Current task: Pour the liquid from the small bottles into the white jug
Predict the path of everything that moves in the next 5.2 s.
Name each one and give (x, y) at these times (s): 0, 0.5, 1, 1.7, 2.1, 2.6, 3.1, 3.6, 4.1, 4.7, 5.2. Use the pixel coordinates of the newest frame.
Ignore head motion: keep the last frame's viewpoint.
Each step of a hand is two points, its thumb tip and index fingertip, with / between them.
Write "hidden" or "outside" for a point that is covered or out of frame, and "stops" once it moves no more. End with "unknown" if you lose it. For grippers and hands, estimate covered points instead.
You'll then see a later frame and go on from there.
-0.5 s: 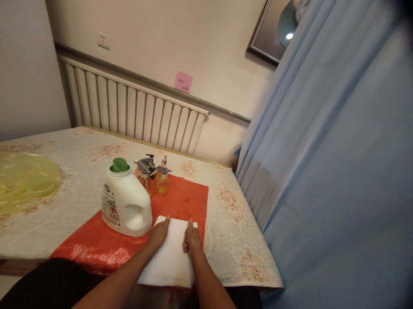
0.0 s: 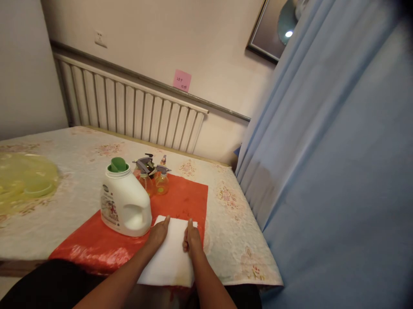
small clear yellow bottle: (161, 185) (161, 185) (161, 185) (161, 185) (161, 185) (161, 185) (161, 185) (162, 186) (167, 187) (169, 228) (169, 228)
grey trigger spray head with tube: (163, 170) (163, 170) (163, 170) (163, 170) (163, 170) (163, 170) (163, 170) (163, 172) (173, 173) (181, 204) (177, 205)
left hand: (174, 219)/(170, 226) (174, 220)/(171, 227) (174, 222)/(171, 225) (169, 215)/(171, 227) (169, 217)/(169, 231) (170, 224)/(165, 236) (168, 231)/(166, 238) (162, 236)/(164, 237) (163, 229)/(169, 232) (155, 218)/(167, 213) (155, 222)/(167, 216)
right hand: (188, 220)/(181, 233) (191, 219)/(186, 233) (191, 219)/(186, 233) (191, 218)/(186, 233) (191, 220)/(185, 236) (180, 225)/(183, 238) (169, 194)/(171, 196) (159, 178)/(163, 178) (170, 178)/(173, 181) (175, 212)/(179, 212) (174, 209)/(178, 210)

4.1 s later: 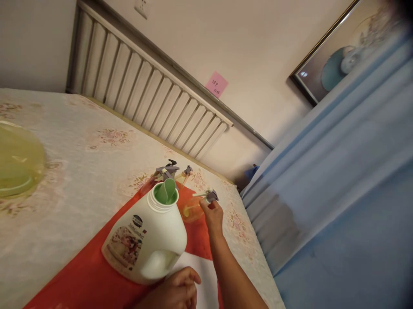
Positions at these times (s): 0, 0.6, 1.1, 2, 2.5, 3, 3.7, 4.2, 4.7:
small clear yellow bottle: (193, 209) (204, 281) (206, 283) (201, 289) (205, 284) stops
grey trigger spray head with tube: (210, 197) (239, 259) (237, 261) (234, 269) (241, 265) (242, 265) (241, 266) (239, 262) (252, 264)
left hand: (198, 284)/(198, 283) (189, 265)/(201, 256) (193, 274)/(203, 262) (189, 261)/(207, 274) (194, 290)/(201, 264) (194, 279)/(206, 270) (195, 282)/(208, 268) (190, 263)/(203, 281) (191, 262)/(203, 280)
right hand: (202, 200)/(203, 203) (224, 264)/(222, 260) (226, 262)/(222, 258) (222, 274)/(218, 263) (230, 265)/(225, 262) (230, 268)/(226, 273) (231, 266)/(233, 258) (234, 264)/(232, 255) (240, 263)/(241, 255)

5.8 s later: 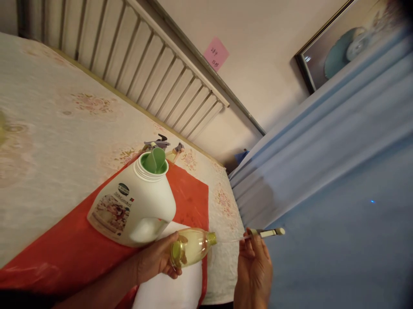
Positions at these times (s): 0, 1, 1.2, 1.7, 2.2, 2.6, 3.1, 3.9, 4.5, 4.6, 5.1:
small clear yellow bottle: (191, 247) (191, 248) (192, 253) (193, 254) (193, 249) (192, 245) (191, 248) (184, 256) (184, 254) stops
grey trigger spray head with tube: (265, 233) (276, 230) (240, 211) (182, 209) (179, 214) stops
left hand: (178, 231)/(187, 242) (178, 232)/(188, 244) (179, 235)/(188, 247) (179, 235)/(190, 251) (178, 233)/(192, 243) (180, 236)/(195, 237) (182, 242)/(191, 233) (182, 263)/(187, 233) (180, 277)/(188, 233) stops
right hand: (253, 232)/(256, 234) (264, 229)/(266, 230) (237, 214)/(242, 209) (186, 212)/(184, 208) (199, 219)/(198, 217) (200, 249)/(201, 233) (199, 257)/(198, 237) (184, 264)/(192, 236) (181, 265)/(190, 236) stops

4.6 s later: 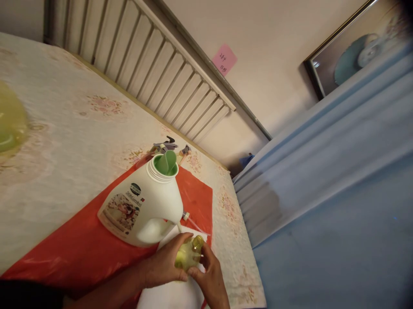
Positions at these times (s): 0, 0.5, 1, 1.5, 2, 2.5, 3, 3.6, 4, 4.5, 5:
white detergent jug with green spout: (144, 204) (144, 204) (144, 204) (144, 204) (144, 204) (144, 204) (144, 204) (142, 200) (148, 177) (199, 186) (210, 225)
small clear yellow bottle: (189, 256) (189, 255) (189, 254) (188, 256) (182, 271) (168, 268) (166, 280) (164, 286) (162, 283) (158, 261) (149, 218)
left hand: (184, 279)/(193, 236) (185, 277)/(193, 236) (184, 277)/(193, 237) (184, 278)/(193, 238) (175, 293)/(188, 242) (157, 297)/(177, 243) outside/(174, 254) outside/(175, 267) outside/(174, 262) (149, 285)/(170, 234) (155, 229)/(156, 201)
right hand: (186, 268)/(195, 238) (186, 267)/(194, 238) (186, 267)/(193, 239) (185, 269)/(193, 239) (206, 251)/(207, 235) (185, 227)/(187, 211) (167, 229)/(166, 214) (153, 214)/(160, 208) (169, 188)/(172, 183) (219, 190)/(222, 187) (226, 221)/(225, 216)

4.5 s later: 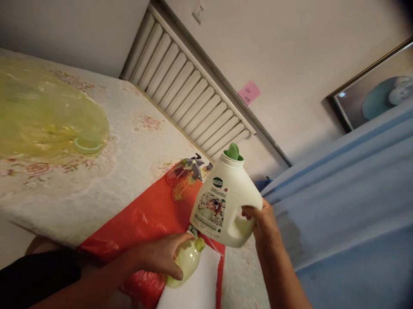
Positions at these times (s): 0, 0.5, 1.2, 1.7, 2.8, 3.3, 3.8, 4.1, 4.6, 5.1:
white detergent jug with green spout: (226, 201) (231, 240) (225, 257) (226, 254) (228, 257) (230, 259) (232, 261) (233, 263) (238, 268) (244, 276)
small clear yellow bottle: (185, 262) (181, 221) (181, 218) (180, 220) (180, 220) (180, 220) (181, 220) (181, 221) (184, 223) (189, 227)
left hand: (178, 281)/(195, 240) (186, 231)/(187, 207) (183, 227)/(183, 206) (189, 227)/(186, 208) (183, 227)/(188, 212) (184, 225)/(190, 215) (183, 224)/(188, 214) (185, 225)/(189, 216) (188, 228)/(192, 218) (191, 233)/(198, 224)
right hand: (244, 207)/(247, 205) (248, 238)/(247, 234) (241, 252)/(241, 247) (239, 248)/(239, 244) (241, 250)/(239, 245) (236, 251)/(238, 245) (238, 253)/(236, 242) (239, 255)/(237, 244) (243, 259)/(241, 248) (250, 268)/(248, 257)

